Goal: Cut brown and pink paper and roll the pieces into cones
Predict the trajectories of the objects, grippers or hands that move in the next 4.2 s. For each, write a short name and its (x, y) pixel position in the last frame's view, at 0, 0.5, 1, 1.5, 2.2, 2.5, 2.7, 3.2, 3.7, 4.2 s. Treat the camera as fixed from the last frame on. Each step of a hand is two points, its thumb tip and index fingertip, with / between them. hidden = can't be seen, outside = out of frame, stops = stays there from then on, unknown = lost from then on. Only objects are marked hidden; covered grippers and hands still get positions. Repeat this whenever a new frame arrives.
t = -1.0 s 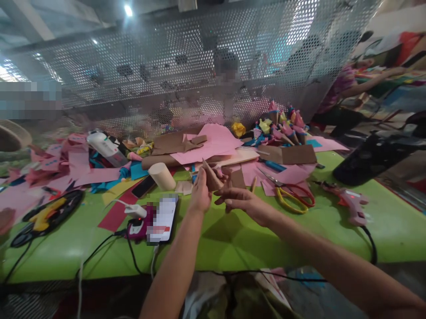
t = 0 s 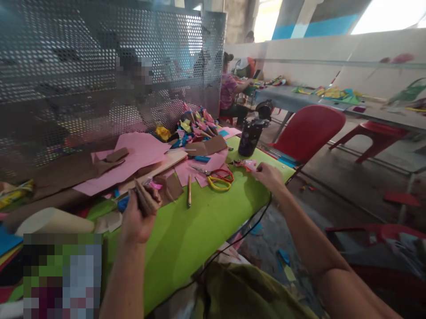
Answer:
brown paper cone: (145, 198) (145, 203) (146, 204) (152, 204) stops
pink hot glue gun: (249, 166) (228, 161) (187, 171) (184, 174) (184, 175) (184, 174) (183, 175) (183, 175) (184, 175) (186, 172)
left hand: (128, 182)/(147, 190) (134, 187)/(148, 192) (137, 188)/(150, 193) (145, 187)/(156, 193) (145, 189)/(156, 194) (147, 188)/(157, 192) (145, 188)/(156, 193) (144, 188)/(156, 195) (143, 187)/(156, 195) (149, 190)/(153, 195)
right hand: (250, 172)/(255, 174) (229, 175)/(225, 169) (180, 180)/(185, 189) (178, 184)/(185, 197) (176, 187)/(185, 199) (176, 184)/(184, 197) (175, 188)/(186, 199) (175, 188)/(187, 200) (175, 188)/(185, 199) (178, 183)/(186, 196)

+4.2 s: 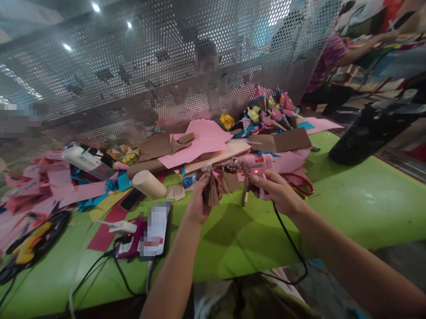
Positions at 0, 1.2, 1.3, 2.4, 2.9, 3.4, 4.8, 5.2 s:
pink hot glue gun: (255, 165) (250, 167) (250, 168) (253, 166) (249, 169) (248, 170) (246, 176) (246, 175)
right hand: (247, 176)/(248, 191) (243, 180)/(246, 194) (242, 181)/(245, 196) (246, 177)/(247, 190) (242, 181)/(246, 196) (241, 184)/(245, 197) (240, 189)/(245, 203) (240, 189)/(245, 204)

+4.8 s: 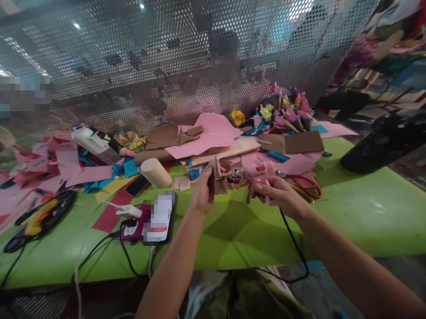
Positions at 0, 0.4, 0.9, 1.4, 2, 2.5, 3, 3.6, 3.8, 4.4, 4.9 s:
pink hot glue gun: (258, 172) (258, 171) (258, 172) (258, 172) (257, 174) (258, 173) (259, 170) (264, 166) (265, 163) (266, 163) (263, 166)
right hand: (251, 184)/(252, 199) (251, 184)/(252, 200) (251, 184)/(253, 198) (251, 185)/(253, 198) (250, 186)/(252, 199) (250, 186)/(253, 199) (251, 183)/(253, 196) (253, 177)/(254, 190) (255, 174)/(256, 188) (256, 174)/(257, 186) (255, 178)/(255, 191)

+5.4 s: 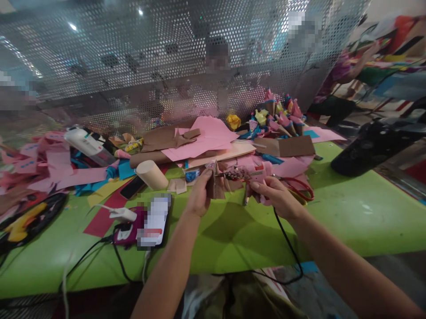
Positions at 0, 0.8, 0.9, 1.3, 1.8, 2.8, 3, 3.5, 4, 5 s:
brown paper cone: (217, 183) (212, 179) (212, 180) (211, 179) (213, 180) (217, 184) (217, 185) (217, 185) (214, 181) (203, 176)
pink hot glue gun: (256, 170) (252, 178) (252, 179) (251, 180) (256, 171) (257, 168) (258, 166) (259, 167) (253, 172) (265, 165)
left hand: (212, 170)/(215, 169) (208, 168)/(214, 171) (208, 167)/(213, 171) (206, 167)/(210, 170) (209, 168)/(211, 170) (213, 172)/(214, 170) (214, 172)/(215, 169) (216, 172)/(216, 170) (210, 169)/(212, 169) (198, 166)/(203, 167)
right hand: (248, 183)/(249, 197) (244, 189)/(247, 203) (244, 189)/(247, 203) (244, 190)/(247, 204) (249, 182)/(248, 195) (250, 179)/(251, 193) (252, 178)/(252, 192) (252, 178)/(252, 190) (246, 184)/(248, 198) (260, 174)/(257, 183)

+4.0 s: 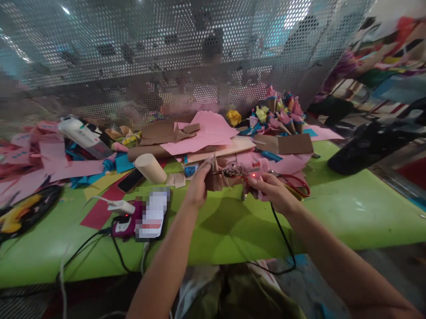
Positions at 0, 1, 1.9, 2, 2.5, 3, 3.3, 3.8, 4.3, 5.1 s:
brown paper cone: (214, 176) (203, 171) (200, 166) (202, 169) (200, 169) (204, 166) (209, 165) (225, 163) (229, 163) (237, 167)
pink hot glue gun: (254, 167) (265, 160) (358, 184) (362, 189) (364, 193) stops
left hand: (210, 164)/(212, 164) (198, 161)/(203, 161) (195, 158)/(199, 158) (196, 159)/(200, 159) (192, 160)/(197, 162) (195, 159)/(200, 159) (200, 157)/(202, 157) (201, 158)/(206, 160) (201, 160)/(202, 161) (219, 174)/(217, 171)
right hand: (246, 179)/(247, 193) (261, 169)/(256, 178) (344, 183)/(353, 201) (347, 186)/(357, 207) (357, 191)/(369, 202) (256, 178)/(257, 177) (220, 166)/(220, 163) (236, 161)/(239, 161) (240, 163)/(242, 161) (243, 161)/(243, 157)

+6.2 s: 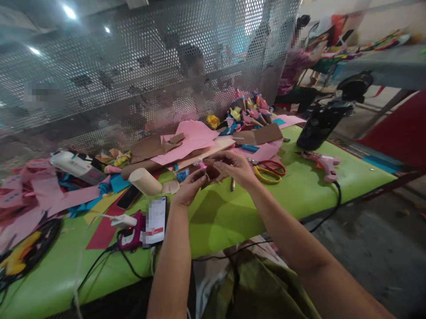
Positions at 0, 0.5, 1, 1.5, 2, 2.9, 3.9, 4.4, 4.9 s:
brown paper cone: (212, 172) (209, 169) (207, 174) (207, 172) (213, 164) (211, 162) (215, 160) (202, 169) (205, 184)
left hand: (208, 176)/(208, 170) (206, 172)/(205, 168) (205, 172)/(206, 169) (203, 172)/(204, 169) (206, 170)/(207, 166) (210, 171)/(205, 167) (182, 165)/(180, 166) (196, 165)/(199, 170) (243, 192)/(243, 185)
right hand: (214, 163)/(210, 160) (208, 174)/(209, 173) (209, 171)/(209, 173) (206, 180)/(209, 177) (214, 166)/(215, 163) (211, 167)/(213, 165) (214, 163)/(216, 160) unknown

